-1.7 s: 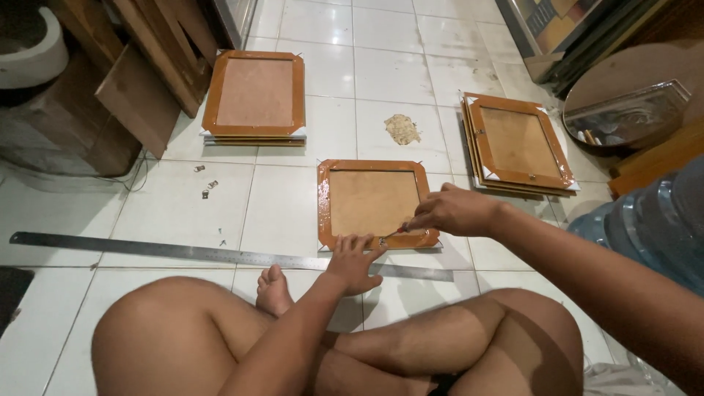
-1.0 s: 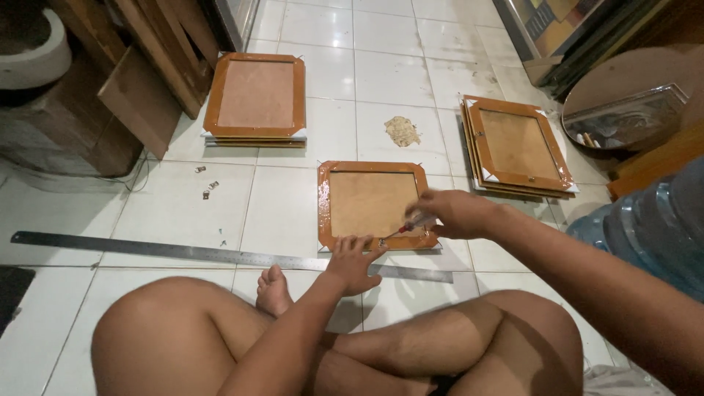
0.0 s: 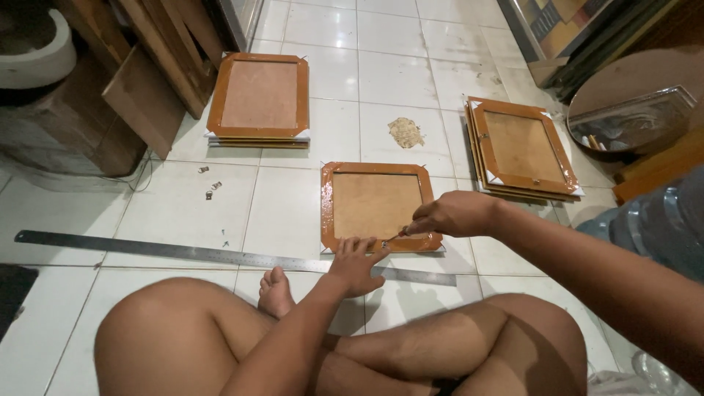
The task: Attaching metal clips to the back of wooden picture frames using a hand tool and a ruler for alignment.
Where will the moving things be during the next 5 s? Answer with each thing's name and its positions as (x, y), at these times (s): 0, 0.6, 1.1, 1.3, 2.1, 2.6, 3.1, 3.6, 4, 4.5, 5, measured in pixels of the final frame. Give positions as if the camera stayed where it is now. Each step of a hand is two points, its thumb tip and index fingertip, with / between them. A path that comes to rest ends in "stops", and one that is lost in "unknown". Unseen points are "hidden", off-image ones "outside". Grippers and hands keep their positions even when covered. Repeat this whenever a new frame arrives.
right hand: (432, 225)/(411, 232) (425, 228)/(424, 207) (415, 215)/(415, 223) (427, 211)/(432, 228) (415, 200)/(416, 210) (428, 230)/(407, 234) (417, 213)/(427, 212) (411, 216)/(404, 208) (433, 223)/(409, 216) (404, 206)/(413, 212) (418, 225)/(400, 228)

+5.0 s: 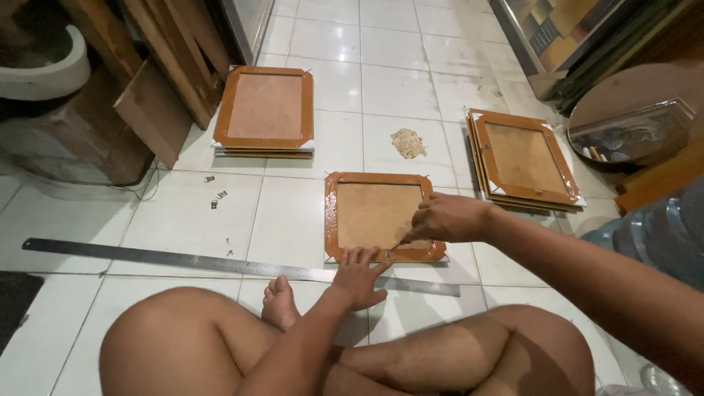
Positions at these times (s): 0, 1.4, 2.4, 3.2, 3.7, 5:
right hand: (421, 236)/(402, 240) (436, 232)/(413, 234) (410, 234)/(400, 233) (424, 242)/(406, 240) (429, 230)/(431, 218) (415, 234)/(403, 233)

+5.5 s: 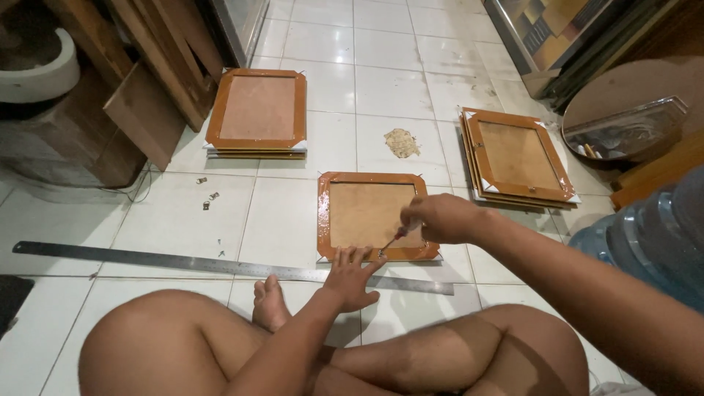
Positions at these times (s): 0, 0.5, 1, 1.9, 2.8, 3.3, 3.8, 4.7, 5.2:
right hand: (425, 230)/(408, 222) (393, 215)/(400, 225) (423, 232)/(402, 234) (416, 230)/(397, 236) (414, 237)/(397, 241) (418, 236)/(409, 214) (400, 215)/(402, 217) (409, 212)/(414, 223) (403, 232)/(394, 230)

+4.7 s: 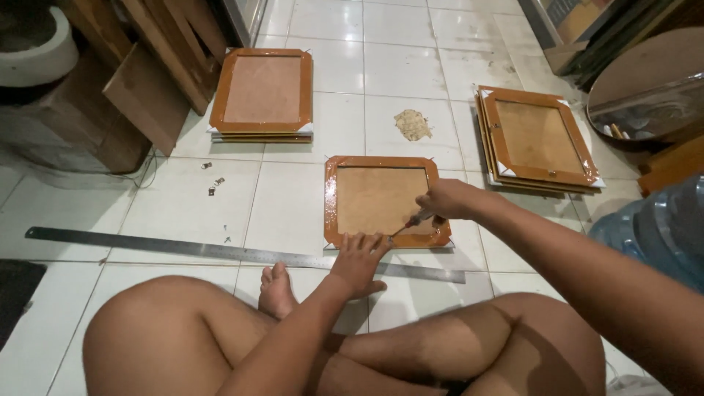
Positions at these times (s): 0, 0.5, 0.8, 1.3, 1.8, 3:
red and clear handled screwdriver: (414, 221) (405, 222) (413, 219) (403, 221) (408, 220) (507, 183)
left hand: (385, 286)/(390, 246) (385, 284)/(390, 246) (386, 286)/(391, 245) (386, 284)/(390, 246) (385, 285)/(391, 246) (386, 250)/(385, 251)
right hand: (418, 199)/(424, 210) (411, 220)/(402, 218) (413, 211)/(416, 217) (406, 215)/(401, 215) (429, 211)/(408, 214) (523, 194)/(512, 196)

